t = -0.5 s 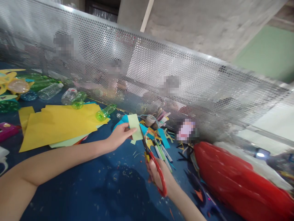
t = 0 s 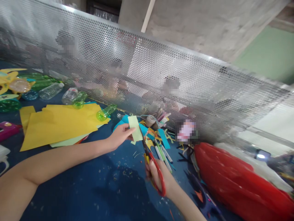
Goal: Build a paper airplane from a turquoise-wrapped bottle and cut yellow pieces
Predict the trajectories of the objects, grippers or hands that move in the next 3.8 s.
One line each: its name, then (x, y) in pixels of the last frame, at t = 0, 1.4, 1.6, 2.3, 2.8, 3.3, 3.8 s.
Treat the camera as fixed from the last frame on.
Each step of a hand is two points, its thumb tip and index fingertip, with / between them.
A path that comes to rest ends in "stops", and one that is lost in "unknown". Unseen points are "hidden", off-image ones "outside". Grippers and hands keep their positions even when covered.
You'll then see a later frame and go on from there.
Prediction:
light green paper strip: (136, 128) (140, 136) (137, 136) (139, 140) (140, 143) (140, 144) (135, 147)
red and yellow scissors: (151, 161) (153, 162) (153, 162) (151, 162) (152, 162) (161, 155) (165, 152)
left hand: (139, 128)/(140, 130) (142, 132)/(143, 138) (140, 129)/(141, 130) (140, 133)/(141, 134) (141, 135)/(142, 137) (140, 139)/(143, 139) (134, 147)/(140, 143)

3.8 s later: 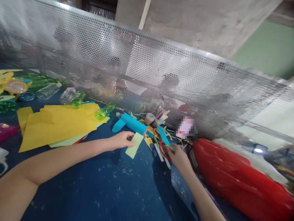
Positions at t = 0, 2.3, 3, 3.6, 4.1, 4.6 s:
light green paper strip: (135, 145) (139, 164) stops
dark blue glue gun: hidden (214, 186) (156, 159) (153, 158) hidden hidden
turquoise-wrapped bottle airplane: (133, 123) (136, 124) (147, 133) (148, 133) (147, 132) (146, 131)
left hand: (134, 145)/(139, 141) (124, 125)/(123, 117) (126, 141)/(129, 127) stops
right hand: (168, 148)/(170, 144) (199, 193)/(199, 184) (147, 165)/(146, 160) (145, 162)/(143, 165) unknown

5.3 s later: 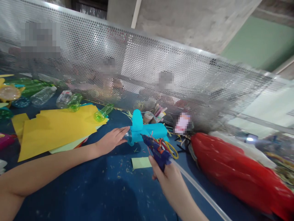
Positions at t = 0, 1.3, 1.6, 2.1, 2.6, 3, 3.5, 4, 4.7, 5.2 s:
light green paper strip: (142, 163) (142, 163) (142, 163) (142, 163) (142, 163) (143, 165) (138, 130) (134, 131) stops
dark blue glue gun: (158, 152) (166, 155) (192, 159) (206, 182) (197, 179) stops
turquoise-wrapped bottle airplane: (147, 131) (148, 131) (147, 131) (138, 123) (135, 130) (134, 129) (137, 133) (134, 135) stops
left hand: (128, 141)/(132, 128) (128, 142)/(132, 128) (127, 141)/(130, 126) (123, 131)/(123, 121) (120, 134)/(121, 121) (124, 133)/(122, 125) (124, 139)/(125, 129) (124, 139)/(125, 127) (124, 139)/(128, 129) (124, 139)/(127, 132)
right hand: (150, 157)/(152, 168) (155, 160)/(159, 173) (184, 158)/(175, 159) (200, 173)/(204, 189) (159, 156)/(158, 154) (149, 161)/(150, 161) (142, 126)/(142, 127) (138, 127)/(138, 129) stops

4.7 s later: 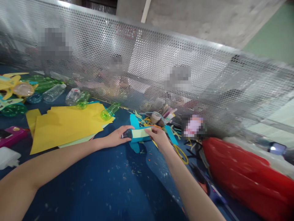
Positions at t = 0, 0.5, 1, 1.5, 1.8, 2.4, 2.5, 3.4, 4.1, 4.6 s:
dark blue glue gun: (211, 189) (211, 189) (211, 189) (211, 189) (211, 189) (211, 189) (211, 189) (214, 194) (232, 179) hidden
right hand: (144, 130)/(145, 131) (144, 129)/(144, 131) (146, 129)/(151, 126) (143, 133)/(141, 132) (145, 133)/(143, 129) (148, 132)/(147, 126) (147, 133)/(144, 128) (211, 207)/(207, 199) (207, 183)/(206, 178) unknown

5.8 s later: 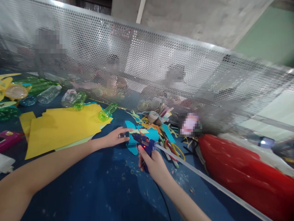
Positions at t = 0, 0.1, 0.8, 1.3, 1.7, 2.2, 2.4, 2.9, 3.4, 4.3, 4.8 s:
dark blue glue gun: (144, 144) (144, 144) (149, 144) (160, 144) (164, 145) (155, 145) (149, 145) (149, 146) (162, 145) (218, 185) (218, 191)
right hand: (138, 144)/(140, 157) (137, 144)/(140, 158) (141, 144)/(145, 164) (151, 143)/(156, 159) (154, 143)/(158, 160) (145, 144)/(149, 163) (141, 145)/(145, 165) (141, 146)/(145, 165) (152, 145)/(157, 159) (212, 178)/(205, 186) (195, 169)/(205, 181)

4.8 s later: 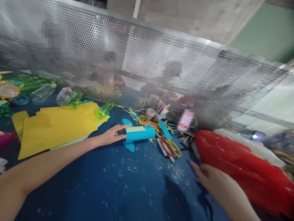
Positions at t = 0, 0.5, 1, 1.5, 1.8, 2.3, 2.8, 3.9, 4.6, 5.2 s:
light green paper strip: (136, 129) (134, 130) (134, 131) (132, 132) (133, 130) (133, 132) (134, 132) (124, 119) (124, 114) (124, 114)
turquoise-wrapped bottle airplane: (138, 134) (137, 135) (137, 136) (135, 136) (135, 135) (136, 135) (136, 136) (127, 121) stops
left hand: (125, 136)/(130, 126) (126, 138)/(129, 131) (126, 137)/(129, 130) (126, 138)/(130, 131) (126, 138)/(128, 129) (124, 134)/(126, 124) (124, 134)/(127, 129) (118, 123)/(117, 119) (113, 113)/(113, 113) (90, 136)/(87, 128)
right hand: (189, 164)/(198, 175) (142, 129)/(139, 129) (138, 130)/(137, 129) (132, 132)/(132, 131) (138, 131)/(137, 129) (143, 135)/(141, 129) (143, 134)/(142, 129) (148, 145)/(147, 145) (145, 149)/(143, 149) (145, 150)/(143, 150)

